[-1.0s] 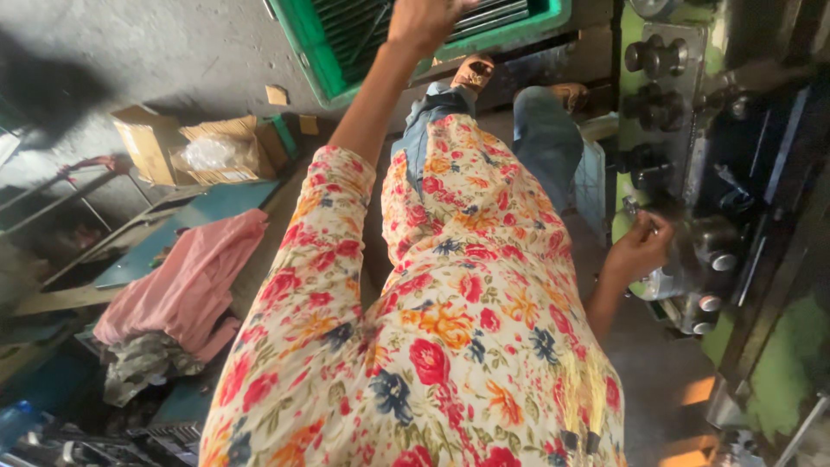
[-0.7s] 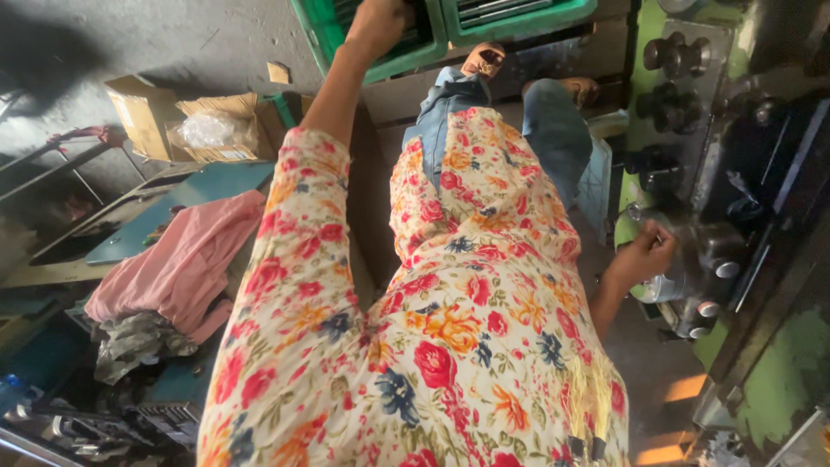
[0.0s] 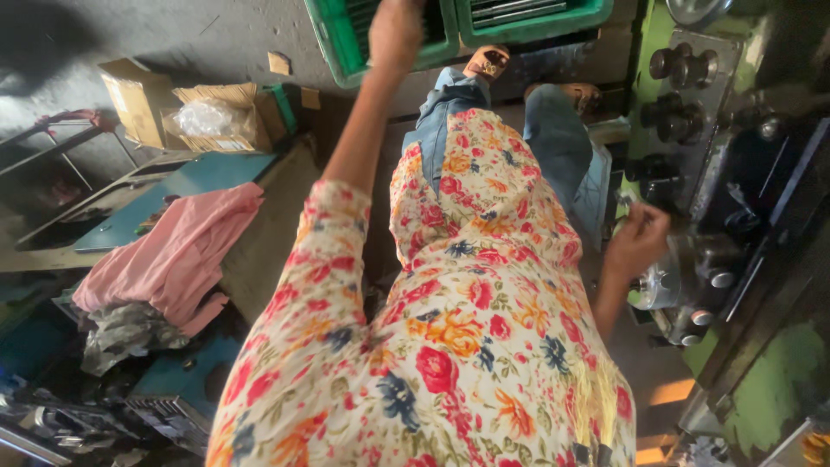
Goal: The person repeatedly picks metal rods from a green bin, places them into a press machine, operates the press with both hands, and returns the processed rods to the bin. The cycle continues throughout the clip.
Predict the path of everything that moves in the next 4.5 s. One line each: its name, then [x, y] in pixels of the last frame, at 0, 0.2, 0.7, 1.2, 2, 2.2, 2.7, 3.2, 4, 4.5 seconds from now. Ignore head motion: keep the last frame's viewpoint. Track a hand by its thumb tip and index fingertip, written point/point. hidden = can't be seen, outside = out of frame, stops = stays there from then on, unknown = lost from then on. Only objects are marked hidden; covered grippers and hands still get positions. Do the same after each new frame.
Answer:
steel rod with shiny flattened end: [638, 214] [653, 160] [731, 181] [708, 181] [679, 189] [666, 143] [633, 163] [708, 152] outside [415, 7]
dark steel rod: hidden [539, 49] [649, 155] [701, 218] [668, 220] [696, 215] [689, 206] outside [676, 188] hidden
right hand: [636, 200]/[640, 207] [656, 152]/[660, 157] [734, 168]/[733, 168] [721, 221]/[714, 206] [686, 210]/[663, 216] [711, 211]/[710, 208] [671, 196]/[696, 199] [819, 163]/[828, 221] [736, 182]/[699, 180] [789, 172]/[745, 166]

